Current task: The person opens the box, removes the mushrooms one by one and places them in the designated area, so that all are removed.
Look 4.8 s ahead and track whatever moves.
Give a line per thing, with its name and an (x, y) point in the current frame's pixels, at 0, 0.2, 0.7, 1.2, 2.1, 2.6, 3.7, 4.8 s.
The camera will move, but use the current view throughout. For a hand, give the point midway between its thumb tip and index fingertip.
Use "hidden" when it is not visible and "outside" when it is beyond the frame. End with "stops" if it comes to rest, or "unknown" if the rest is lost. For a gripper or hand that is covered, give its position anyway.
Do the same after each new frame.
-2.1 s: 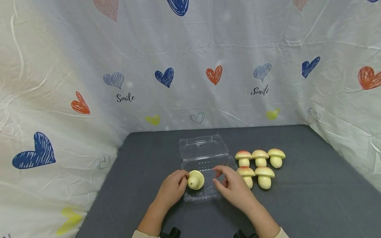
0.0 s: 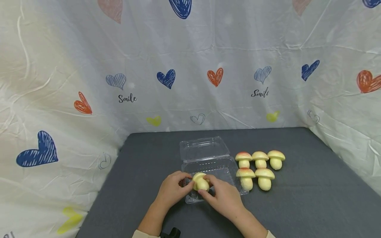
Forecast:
pale yellow toy mushroom with reddish cap: (201, 182) (201, 182) (202, 182) (206, 174) (215, 164) (221, 162) (240, 155) (270, 154)
left hand: (192, 181) (192, 180) (189, 177) (188, 177) stops
right hand: (199, 185) (201, 184) (204, 183) (210, 176) (220, 165) (224, 163) (243, 156) (273, 151)

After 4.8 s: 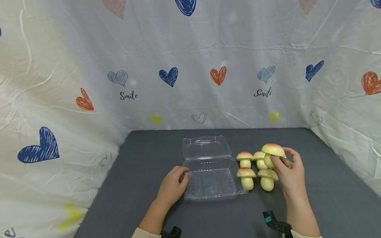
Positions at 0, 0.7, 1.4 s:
pale yellow toy mushroom with reddish cap: (273, 154) (290, 160) (279, 173)
right hand: (276, 152) (295, 160) unknown

